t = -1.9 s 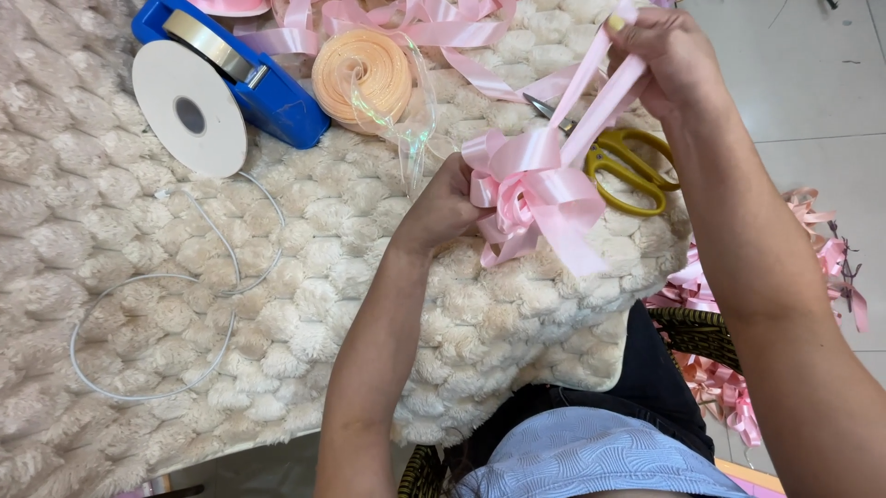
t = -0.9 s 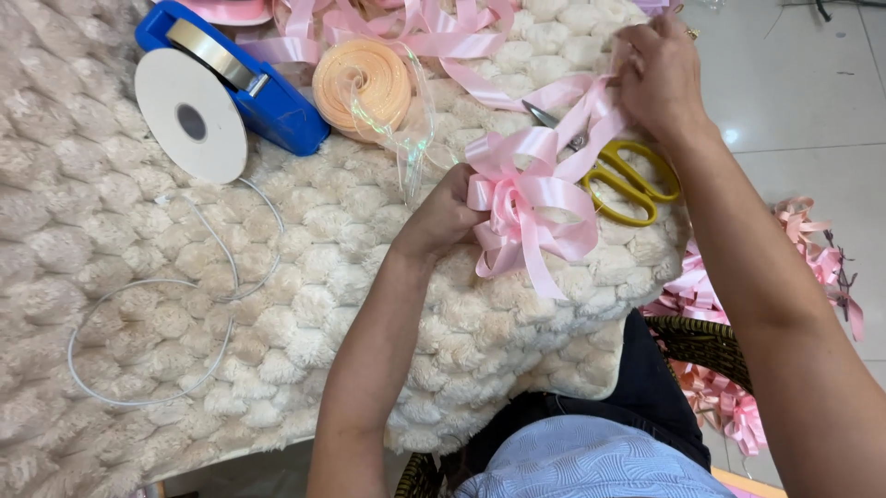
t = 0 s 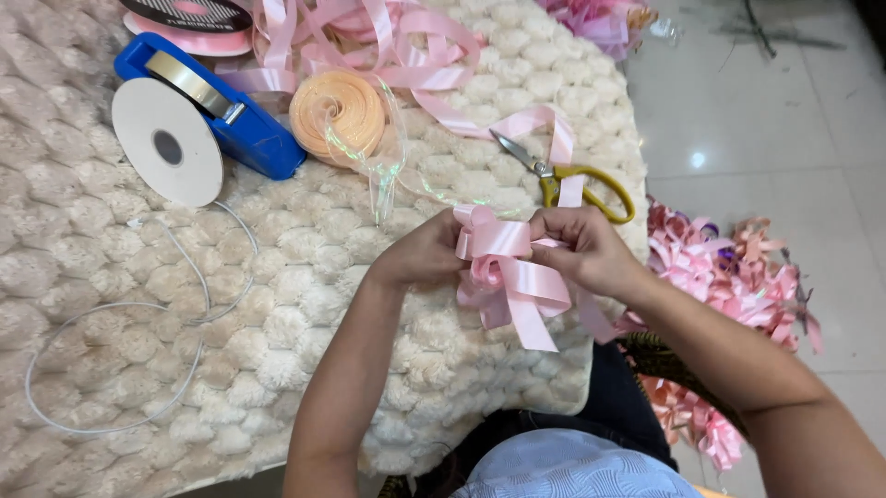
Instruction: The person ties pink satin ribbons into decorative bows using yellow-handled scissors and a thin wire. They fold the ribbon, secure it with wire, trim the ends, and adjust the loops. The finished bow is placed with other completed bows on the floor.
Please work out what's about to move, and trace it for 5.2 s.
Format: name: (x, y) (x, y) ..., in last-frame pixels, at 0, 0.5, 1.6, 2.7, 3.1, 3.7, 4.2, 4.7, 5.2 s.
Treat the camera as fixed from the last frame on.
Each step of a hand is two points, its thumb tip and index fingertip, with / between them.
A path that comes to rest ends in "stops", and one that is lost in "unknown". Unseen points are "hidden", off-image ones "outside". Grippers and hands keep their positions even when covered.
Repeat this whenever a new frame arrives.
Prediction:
pink satin ribbon bow: (501, 263) (536, 194) (519, 243) (501, 221) (495, 225) (453, 220) (476, 230) (476, 225) (435, 201)
left hand: (492, 272)/(499, 236) (586, 248)/(575, 232) (534, 240)/(517, 222) (523, 226)/(518, 190) (521, 232)/(514, 212) (474, 231)/(480, 221) (504, 238)/(485, 233) (494, 226)/(481, 230) (451, 215)/(466, 212)
right hand: (518, 249)/(515, 248) (563, 216)/(568, 205) (551, 258)/(554, 250) (569, 240)/(561, 205) (539, 248)/(522, 221) (545, 242)/(528, 231) (511, 265)/(506, 257) (515, 253)/(505, 234) (532, 252)/(513, 229)

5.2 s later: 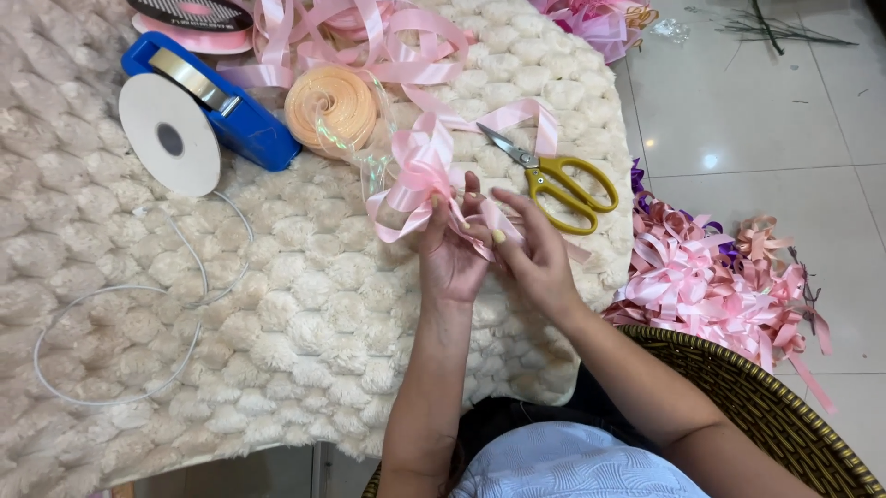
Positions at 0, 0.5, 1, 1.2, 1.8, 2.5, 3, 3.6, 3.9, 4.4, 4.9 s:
pink satin ribbon bow: (422, 180) (444, 189) (474, 198) (475, 204) (520, 205) (462, 180) (453, 162) (480, 171) (475, 158) (475, 155) (499, 156)
left hand: (439, 194)/(454, 192) (461, 204)/(465, 219) (498, 222)/(488, 244) (506, 225)/(483, 244) (505, 236)/(495, 230) (481, 198)/(492, 202) (456, 184)/(460, 189) (485, 193)/(499, 196) (499, 192)/(498, 217) (498, 202)/(502, 224) (492, 223)/(509, 215)
right hand: (515, 229)/(497, 207) (534, 167)/(520, 182) (543, 140)/(536, 155) (548, 132)/(542, 147) (541, 122)/(536, 133) (463, 155)/(453, 141) (482, 159)/(478, 178) (521, 92)/(510, 107) (493, 80)/(477, 97) (497, 77)/(482, 84) (542, 70)/(556, 77)

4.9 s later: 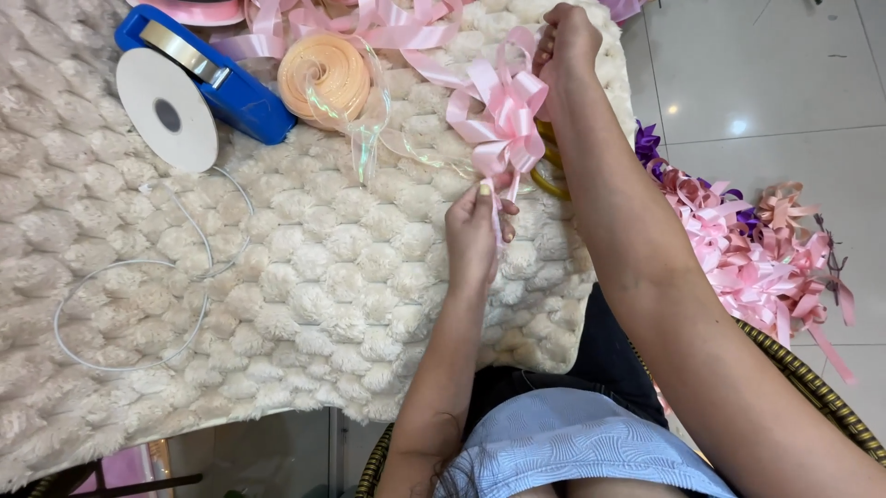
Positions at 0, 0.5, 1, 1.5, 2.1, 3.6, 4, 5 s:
pink satin ribbon bow: (500, 118) (486, 115) (495, 105) (504, 111) (777, 172) (882, 231) (843, 228) outside
left hand: (492, 187)/(510, 178) (508, 171)/(506, 199) (492, 168)/(496, 186) (546, 179)/(552, 191) (758, 202)/(749, 185) (787, 205)/(802, 175) (826, 254)/(838, 209) outside
right hand: (546, 23)/(561, 29) (537, 20)/(548, 32) (570, 19)/outside (537, 132)/(538, 128) (769, 176)/(751, 164) (808, 272)/(795, 244) (826, 273)/(813, 248) outside

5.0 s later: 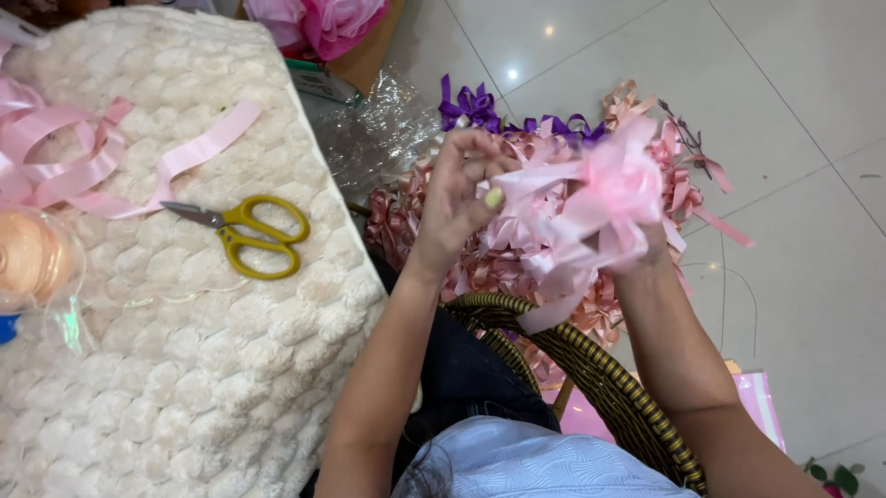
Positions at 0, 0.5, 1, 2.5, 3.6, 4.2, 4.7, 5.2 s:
pink satin ribbon bow: (602, 194) (587, 170) (589, 204) hidden hidden hidden hidden hidden
long pink satin ribbon: (118, 206) (118, 206) (118, 206) (299, 193) (215, 233) (203, 217) (176, 232) (221, 245)
left hand: (498, 200)/(499, 145) (558, 255)/(554, 230) (526, 223)/(544, 233) (220, 281)/(228, 272) (155, 309)/(105, 263) (122, 273)/(113, 262) (92, 264)/(80, 256) (141, 283)/(122, 255)
right hand: (602, 184)/(583, 173) (614, 183)/(597, 167) (601, 205)/(583, 198) (283, 224)/(290, 218) (154, 270)/(152, 241) (158, 272)/(169, 255) (140, 282)/(129, 284) (142, 261)/(146, 241)

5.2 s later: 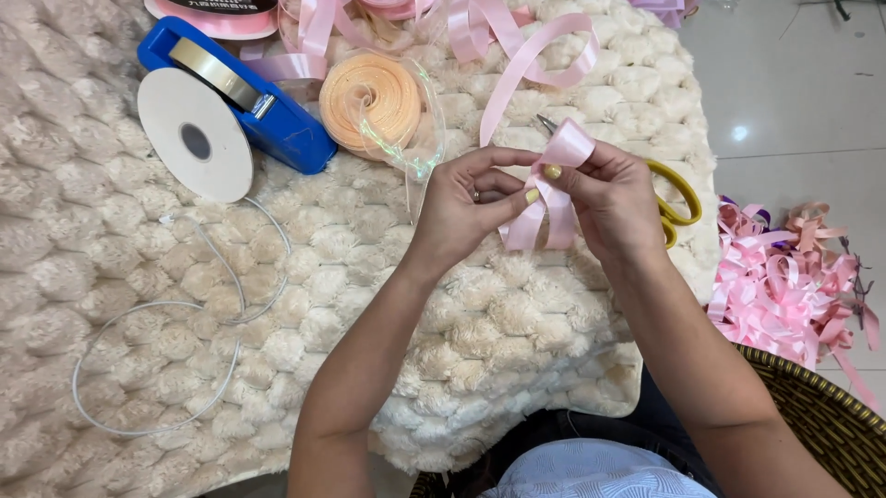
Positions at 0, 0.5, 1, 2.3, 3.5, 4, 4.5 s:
long pink satin ribbon: (545, 187) (527, 167) (536, 188) (378, 112) (480, 155) (483, 152) (482, 146)
left hand: (534, 193)/(532, 157) (520, 160)/(515, 146) (528, 178)/(525, 159) (368, 103)/(364, 104) (474, 144)/(470, 139) (471, 144)/(463, 136) (476, 150)/(466, 146)
right hand: (539, 173)/(547, 154) (529, 167)/(540, 156) (529, 166)/(541, 158) (653, 268)/(634, 245) (489, 102)/(493, 114) (540, 74)/(506, 44) (545, 12)/(540, 2)

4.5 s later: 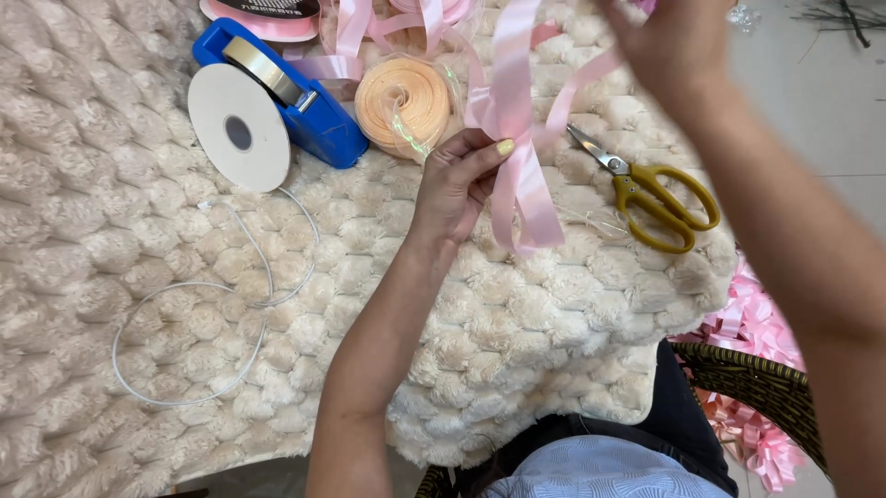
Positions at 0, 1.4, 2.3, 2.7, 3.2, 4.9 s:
long pink satin ribbon: (512, 145) (508, 135) (423, 106) (424, 109) (497, 135) (521, 151)
left hand: (506, 148)/(497, 145) (498, 139)/(486, 129) (417, 109)/(410, 110) (416, 109)/(409, 113) (493, 136)/(488, 124) (507, 152)/(500, 134)
right hand: (579, 21)/(576, 11) (505, 123)/(518, 113) (564, 210)/(556, 162) (505, 243)/(502, 235) (531, 105)/(546, 133) (609, 33)/(610, 29)

